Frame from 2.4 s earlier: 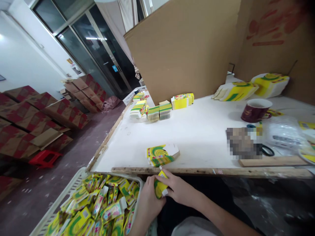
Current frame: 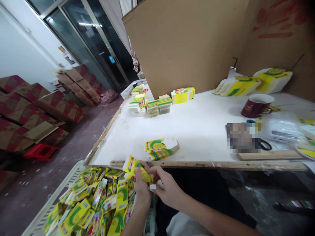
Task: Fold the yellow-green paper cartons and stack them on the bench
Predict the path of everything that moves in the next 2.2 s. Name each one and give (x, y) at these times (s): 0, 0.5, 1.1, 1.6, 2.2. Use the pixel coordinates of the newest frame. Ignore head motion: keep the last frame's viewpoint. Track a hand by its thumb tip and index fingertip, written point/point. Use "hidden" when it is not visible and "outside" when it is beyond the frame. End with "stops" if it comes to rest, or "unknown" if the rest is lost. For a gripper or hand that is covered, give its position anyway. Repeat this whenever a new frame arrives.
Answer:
yellow-green paper carton: (139, 172) (145, 171) (153, 164) (154, 169) (158, 168)
left hand: (138, 166)/(144, 165) (148, 165)/(145, 167) (157, 173)/(143, 155) (161, 176)/(156, 168) (165, 177)/(157, 163)
right hand: (153, 189)/(149, 176) (150, 189)/(153, 181) (168, 166)/(157, 163) (165, 169)/(157, 161) (163, 162)/(157, 157)

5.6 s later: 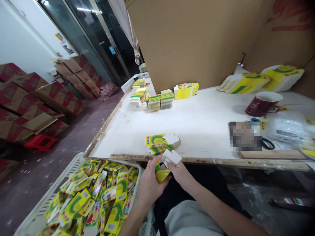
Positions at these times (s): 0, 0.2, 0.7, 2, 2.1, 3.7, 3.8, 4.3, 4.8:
left hand: (167, 176)/(160, 157) (167, 176)/(160, 157) (167, 176)/(160, 157) (167, 175)/(157, 152) (167, 173)/(156, 151) (168, 174)/(161, 155) stops

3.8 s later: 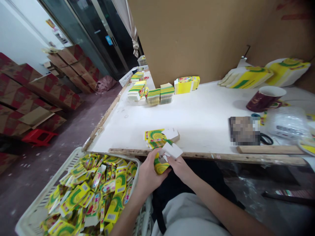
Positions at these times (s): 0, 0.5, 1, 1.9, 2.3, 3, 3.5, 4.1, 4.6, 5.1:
yellow-green paper carton: (162, 161) (162, 161) (163, 163) (165, 163) (165, 163) (157, 161) (157, 159) (100, 170) stops
yellow-green paper carton: (159, 135) (159, 135) (159, 135) (159, 135) (159, 135) (159, 135) (159, 135) (157, 135) (155, 135) (144, 148)
left hand: (167, 169)/(159, 149) (167, 168)/(160, 150) (166, 169)/(159, 150) (169, 169)/(162, 151) (168, 170)/(163, 152) (161, 169)/(155, 151) (160, 166)/(153, 146) (145, 167)/(140, 154) (157, 153)/(155, 148) (139, 144)/(145, 141)
right hand: (164, 154)/(159, 151) (165, 153)/(160, 151) (163, 156)/(158, 152) (171, 148)/(163, 146) unknown

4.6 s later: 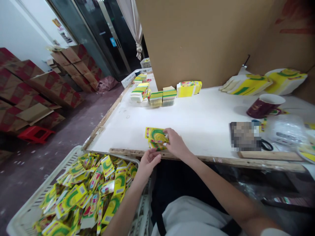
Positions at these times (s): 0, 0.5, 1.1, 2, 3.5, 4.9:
yellow-green paper carton: (158, 136) (148, 148) (151, 157) (162, 156) (114, 167) (116, 168)
yellow-green paper carton: hidden (160, 136) (160, 136) (160, 136) (159, 136) (153, 151)
left hand: (160, 154)/(157, 149) (143, 144)/(148, 142) (150, 153)/(139, 133) (169, 165)/(160, 149) (128, 169)/(114, 157) unknown
right hand: (167, 143)/(163, 134) (157, 161)/(154, 151) (168, 150)/(160, 152) (164, 157)/(156, 142) (167, 139)/(162, 132) (156, 159)/(160, 150)

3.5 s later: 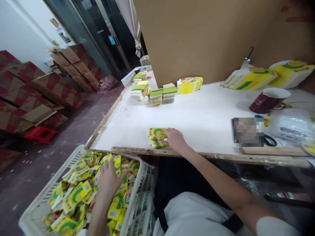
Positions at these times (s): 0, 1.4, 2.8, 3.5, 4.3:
yellow-green paper carton: (159, 134) (153, 149) (151, 148) (160, 144) (169, 148)
right hand: (168, 136)/(163, 130) (157, 156)/(161, 148) (160, 155)/(164, 160) (170, 147)/(168, 134) (168, 144)/(162, 137)

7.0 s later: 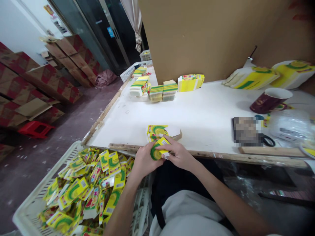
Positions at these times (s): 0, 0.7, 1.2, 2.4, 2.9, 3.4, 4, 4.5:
yellow-green paper carton: (160, 149) (160, 149) (161, 149) (154, 155) (152, 155) (149, 153) (149, 152) (152, 151)
left hand: (162, 158)/(158, 145) (163, 159)/(158, 147) (164, 159)/(159, 146) (155, 163)/(152, 150) (155, 163)/(150, 150) (143, 157)/(139, 151) (144, 157)/(140, 150) (148, 158)/(145, 152)
right hand: (164, 154)/(156, 149) (165, 154)/(156, 149) (168, 154)/(156, 149) (155, 161)/(152, 143) (154, 160)/(150, 142) (158, 153)/(157, 138) stops

